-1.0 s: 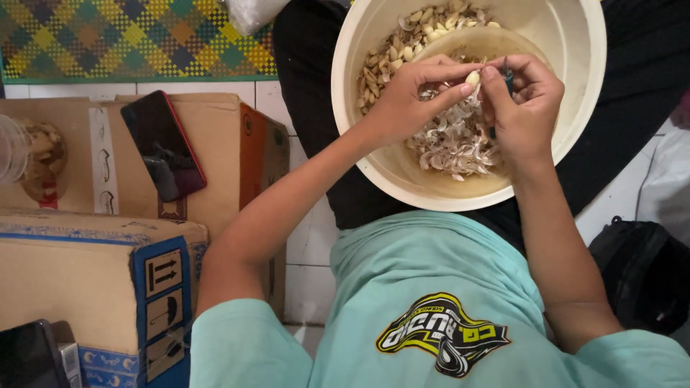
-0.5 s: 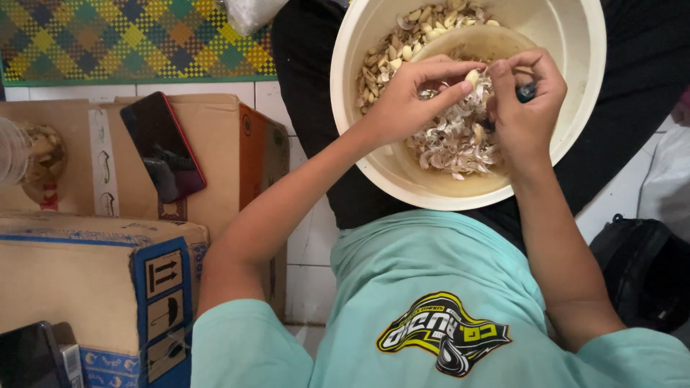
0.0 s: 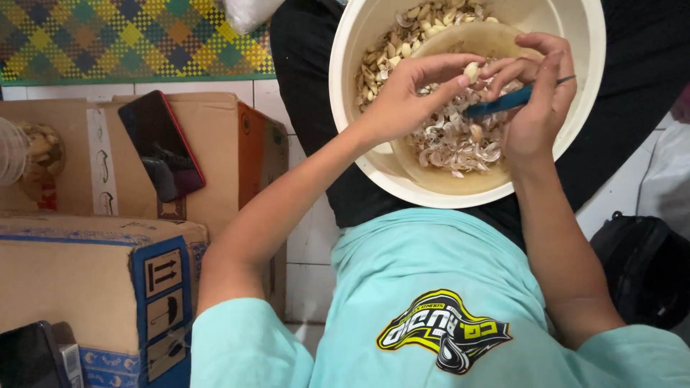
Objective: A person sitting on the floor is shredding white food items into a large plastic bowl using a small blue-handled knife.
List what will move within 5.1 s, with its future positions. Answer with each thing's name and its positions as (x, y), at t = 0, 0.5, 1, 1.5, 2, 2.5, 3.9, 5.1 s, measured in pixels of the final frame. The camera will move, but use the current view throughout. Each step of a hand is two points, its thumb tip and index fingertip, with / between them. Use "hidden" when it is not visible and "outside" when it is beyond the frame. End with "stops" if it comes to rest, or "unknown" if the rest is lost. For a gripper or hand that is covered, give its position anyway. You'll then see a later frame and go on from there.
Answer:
small blue-handled knife: (511, 100) (521, 98) (514, 100) (513, 101) (520, 101) (525, 99) (500, 95) (513, 98)
left hand: (469, 81)/(485, 60) (467, 78)/(485, 54) (470, 83)/(484, 56) (468, 77)/(484, 57) (470, 85)/(472, 23) (473, 87)/(486, 59) (467, 80)/(478, 60) (471, 88)/(475, 42)
right hand: (559, 54)/(519, 45) (496, 61)/(509, 86) (471, 78)/(481, 72) (466, 82)/(479, 67) (486, 73)/(496, 72) (521, 57)/(505, 105) (477, 74)/(477, 67) (502, 68)/(493, 59)

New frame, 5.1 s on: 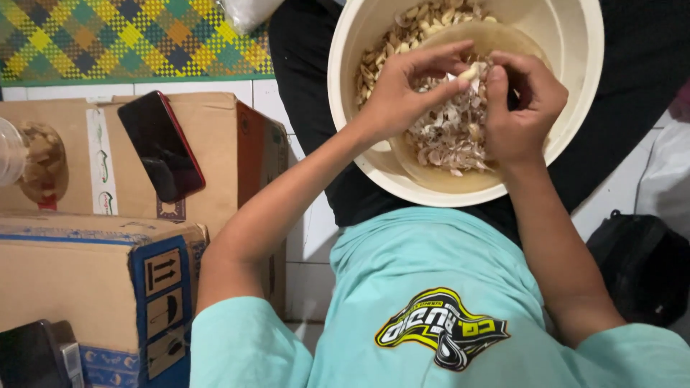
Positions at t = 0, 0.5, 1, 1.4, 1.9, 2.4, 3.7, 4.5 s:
left hand: (469, 87)/(473, 42) (468, 78)/(478, 56) (462, 71)/(476, 52) (456, 67)/(471, 47) (460, 71)/(475, 51) (467, 79)/(473, 57) (466, 79)/(476, 56) (467, 78)/(483, 55)
right hand: (500, 67)/(490, 58) (483, 65)/(476, 58) (483, 67)/(478, 55) (478, 67)/(474, 56) (478, 65)/(480, 52) (480, 62)/(477, 57) (483, 62)/(478, 56) (486, 60)/(482, 51)

